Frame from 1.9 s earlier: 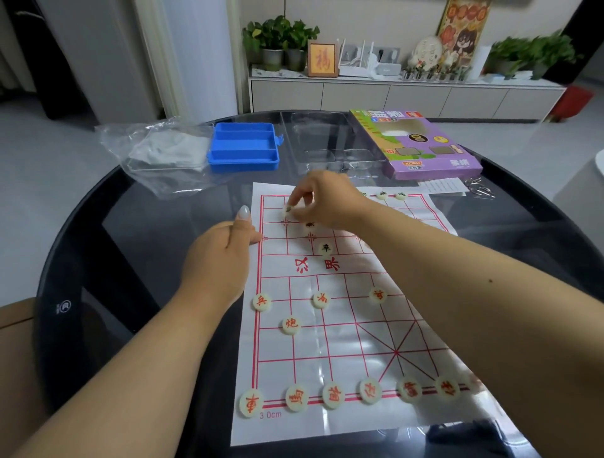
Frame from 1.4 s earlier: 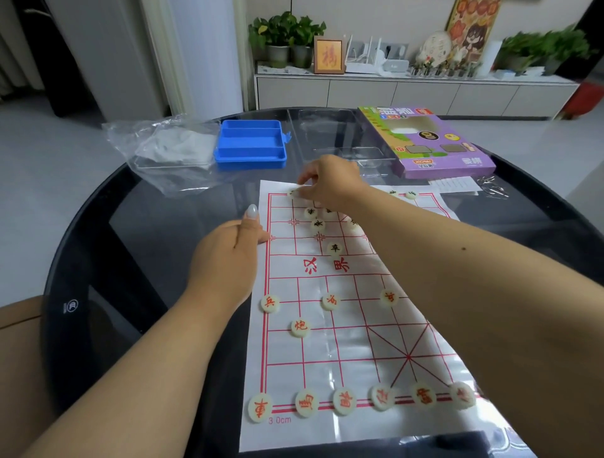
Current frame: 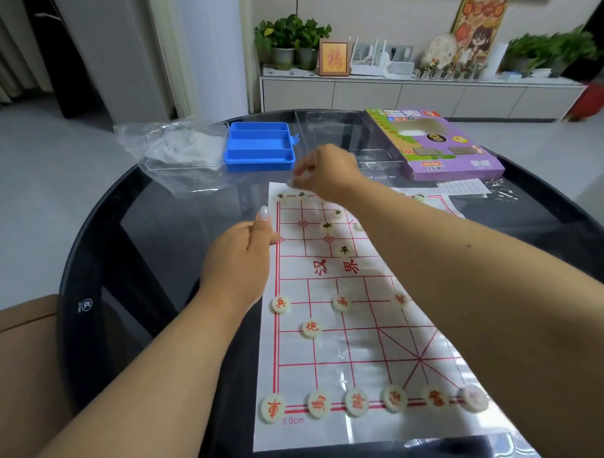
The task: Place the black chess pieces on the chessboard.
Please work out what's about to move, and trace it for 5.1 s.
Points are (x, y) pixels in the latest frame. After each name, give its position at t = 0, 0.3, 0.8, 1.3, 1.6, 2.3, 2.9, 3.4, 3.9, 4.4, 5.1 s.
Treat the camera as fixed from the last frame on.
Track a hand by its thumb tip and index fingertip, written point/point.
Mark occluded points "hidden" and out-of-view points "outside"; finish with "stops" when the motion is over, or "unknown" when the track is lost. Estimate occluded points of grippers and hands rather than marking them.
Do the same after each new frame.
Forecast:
round chess piece with black character: hidden (376, 213) (376, 213) (376, 213) (376, 213) (376, 213) (428, 193) (439, 198) hidden hidden hidden
round chess piece with black character: hidden (396, 222) (396, 222) (396, 222) (396, 222) (396, 222) (396, 222) (396, 222) (396, 222) (397, 219) (431, 198)
left hand: (262, 207)/(280, 236) (263, 206)/(283, 236) (262, 207)/(281, 234) (260, 206)/(281, 233) (261, 206)/(281, 232) (263, 207)/(281, 232) (264, 207)/(281, 232) (262, 207)/(281, 232) (264, 206)/(280, 231) (263, 208)/(273, 235) (276, 213)/(284, 233)
right hand: (286, 177)/(293, 176) (349, 173)/(352, 175) (362, 205)/(357, 201) (398, 203)/(395, 202) (419, 212)/(416, 209) (394, 218)/(391, 206) (424, 187)/(427, 187) (433, 194)/(437, 191) (425, 190)/(434, 182) (392, 212)/(394, 208) (425, 194)/(428, 190)

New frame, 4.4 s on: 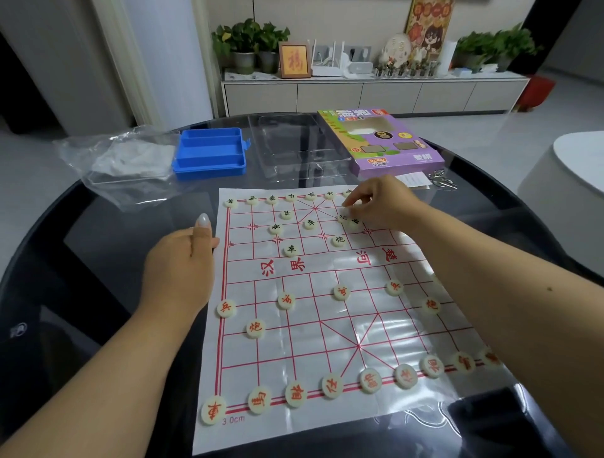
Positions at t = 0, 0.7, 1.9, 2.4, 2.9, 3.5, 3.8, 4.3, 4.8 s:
round chess piece with black character: (276, 229) (276, 229) (276, 229) (276, 229) (276, 229) (276, 229) (268, 226) (220, 241) (220, 241)
round chess piece with black character: (339, 241) (339, 241) (339, 241) (330, 235) (265, 209) (241, 223) stops
round chess piece with black character: (344, 215) (372, 193) hidden hidden hidden hidden hidden (356, 217) hidden
left hand: (202, 215)/(221, 240) (214, 219)/(232, 238) (205, 212)/(229, 240) (206, 211)/(229, 237) (205, 210)/(228, 243) (186, 207)/(215, 236) (191, 206)/(218, 240) (180, 206)/(211, 238) (186, 207)/(215, 244)
right hand: (339, 209)/(342, 205) (367, 190)/(372, 185) (307, 196)/(307, 192) (330, 242)/(322, 230) (260, 214)/(261, 206) (257, 211)/(258, 204) (260, 229)/(263, 221) (214, 240)/(214, 230) (273, 240)/(264, 226)

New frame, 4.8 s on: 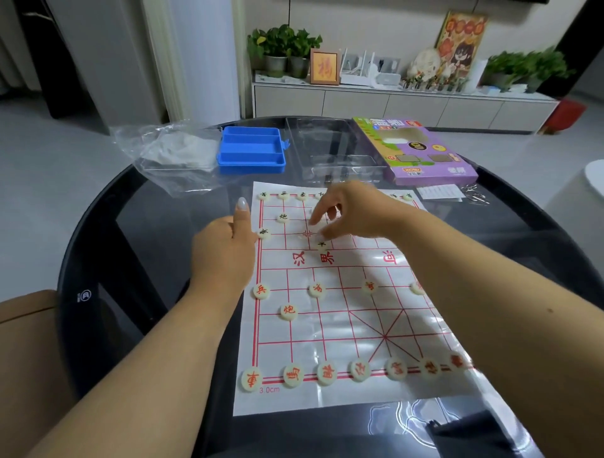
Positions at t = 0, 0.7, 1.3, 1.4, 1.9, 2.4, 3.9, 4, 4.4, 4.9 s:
round chess piece with black character: (322, 244) (314, 221) (306, 234) stops
round chess piece with black character: (340, 221) (340, 221) (340, 221) (340, 221) (344, 222) (352, 233) stops
round chess piece with black character: (382, 225) (382, 225) (382, 225) (382, 225) hidden hidden (379, 221) (378, 224) (422, 220) (429, 232)
right hand: (314, 236)/(306, 222) (310, 223)/(306, 211) (346, 202)/(345, 192) (352, 216)/(351, 207) (343, 223)/(341, 217) (335, 214)/(337, 204) (371, 216)/(389, 217) (368, 220)/(384, 218) (419, 217)/(427, 217) (425, 230)/(430, 227)

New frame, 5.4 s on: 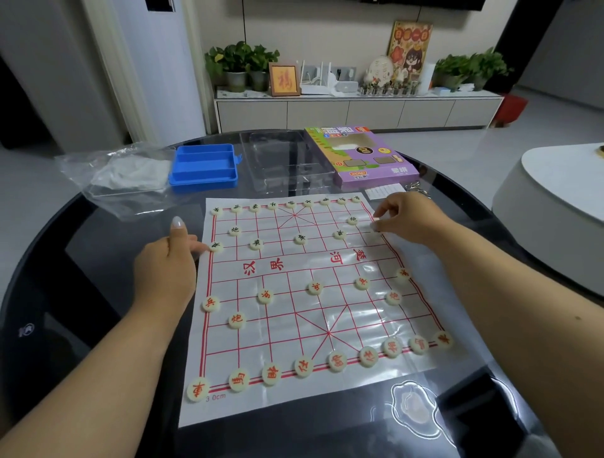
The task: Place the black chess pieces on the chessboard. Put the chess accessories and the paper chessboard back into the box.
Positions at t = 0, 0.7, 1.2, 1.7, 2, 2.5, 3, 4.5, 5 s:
blue plastic case with clear lid: (204, 166) (204, 166) (198, 166) (197, 146) (223, 151) (258, 152) (269, 149) (303, 152) (298, 155)
left hand: (179, 216)/(209, 246) (139, 169)/(162, 185) (147, 173)/(167, 194) (152, 159)/(136, 158) (170, 168)/(135, 144) (212, 172)/(210, 142) (237, 162)/(235, 159) (276, 159)/(270, 166) (272, 162)/(267, 168)
right hand: (371, 221)/(377, 217) (256, 176)/(256, 181) (225, 180)/(223, 174) (220, 160)/(223, 158) (249, 132)/(274, 130) (298, 148)/(294, 144) (298, 126)/(281, 137) (389, 181)/(396, 188) (403, 192)/(406, 188)

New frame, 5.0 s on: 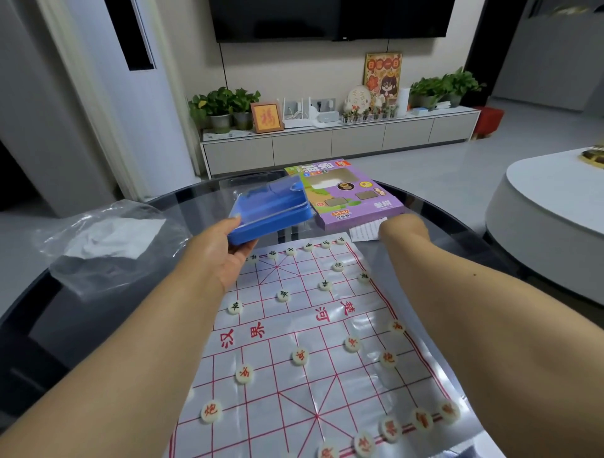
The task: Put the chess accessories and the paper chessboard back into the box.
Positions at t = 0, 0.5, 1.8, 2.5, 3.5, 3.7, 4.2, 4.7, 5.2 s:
blue plastic case with clear lid: (270, 210) (254, 208) (209, 195) (235, 186) (253, 195) (249, 196) (255, 177) (276, 187) (281, 182)
clear plastic packaging tray: (265, 207) (265, 207) (265, 207) (269, 212) (258, 208) (253, 209) (261, 191) (285, 201) (289, 197)
small white paper slip: (367, 230) (367, 235) hidden (259, 206) hidden hidden hidden hidden hidden
metal wire ring puzzle: (400, 221) (400, 221) (400, 221) (400, 221) (400, 221) (400, 221) (401, 223) (410, 194) (334, 193)
left hand: (244, 218)/(240, 225) (229, 218)/(225, 225) (182, 199)/(177, 206) (212, 186)/(210, 189) (239, 194)/(232, 207) (237, 200)/(233, 206) (239, 190)/(243, 190) (261, 197)/(260, 202) (264, 194)/(263, 198)
right hand: (388, 228)/(391, 223) (394, 226)/(402, 227) (329, 220)/(323, 216) (314, 189)/(304, 187) (287, 211)/(288, 216) (294, 200)/(286, 198) (397, 226)/(412, 225) (423, 190)/(423, 199) (339, 181)/(349, 197)

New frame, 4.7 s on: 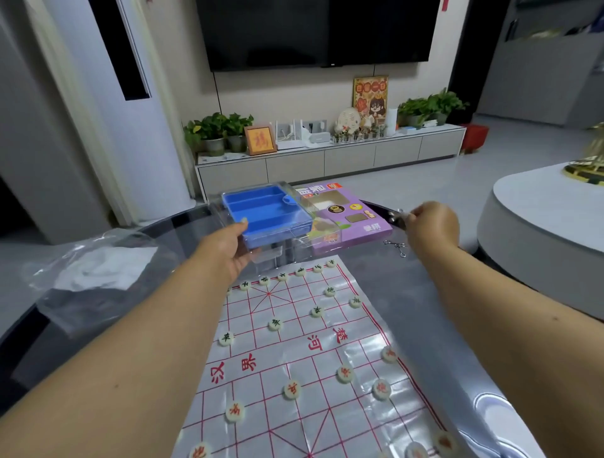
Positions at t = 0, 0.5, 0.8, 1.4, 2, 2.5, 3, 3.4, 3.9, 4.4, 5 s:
blue plastic case with clear lid: (266, 213) (271, 209) (272, 211) (277, 212) (280, 203) (325, 186) (350, 181) (351, 181) (345, 179) (331, 177) (324, 176)
clear plastic packaging tray: (275, 228) (278, 223) (280, 225) (285, 224) (286, 215) (327, 197) (347, 193) (349, 193) (343, 190) (330, 187) (328, 186)
purple cardboard game box: (338, 214) (338, 214) (338, 214) (338, 214) (338, 214) (338, 214) (334, 220) (332, 220) (318, 213) (256, 213) (228, 201)
metal wire ring puzzle: (398, 216) (323, 219) (318, 233) (320, 236) (323, 227) (326, 212) (332, 205) (334, 205) (328, 203) (321, 200) (341, 205)
metal wire ring puzzle: (399, 247) (399, 247) (399, 247) (386, 198) (371, 204) (358, 209) (370, 204) (370, 203) (364, 202) (358, 200) (375, 196)
left hand: (251, 225)/(250, 228) (254, 221)/(254, 224) (257, 225)/(257, 227) (263, 223)/(263, 228) (265, 214)/(266, 218) (257, 211)/(290, 221) (326, 241)/(313, 230) (321, 241)/(304, 225) (296, 233)/(305, 231) (226, 225)/(221, 235) (178, 206)/(180, 210)
right hand: (410, 212)/(410, 221) (326, 207)/(337, 222) (393, 228)/(393, 235) (393, 200)/(389, 210) (325, 184)/(343, 182) (370, 198)/(367, 204) (387, 192)/(386, 198) (387, 195)/(385, 201) (381, 192)/(380, 199) (372, 189)/(369, 194) (385, 182)/(378, 185)

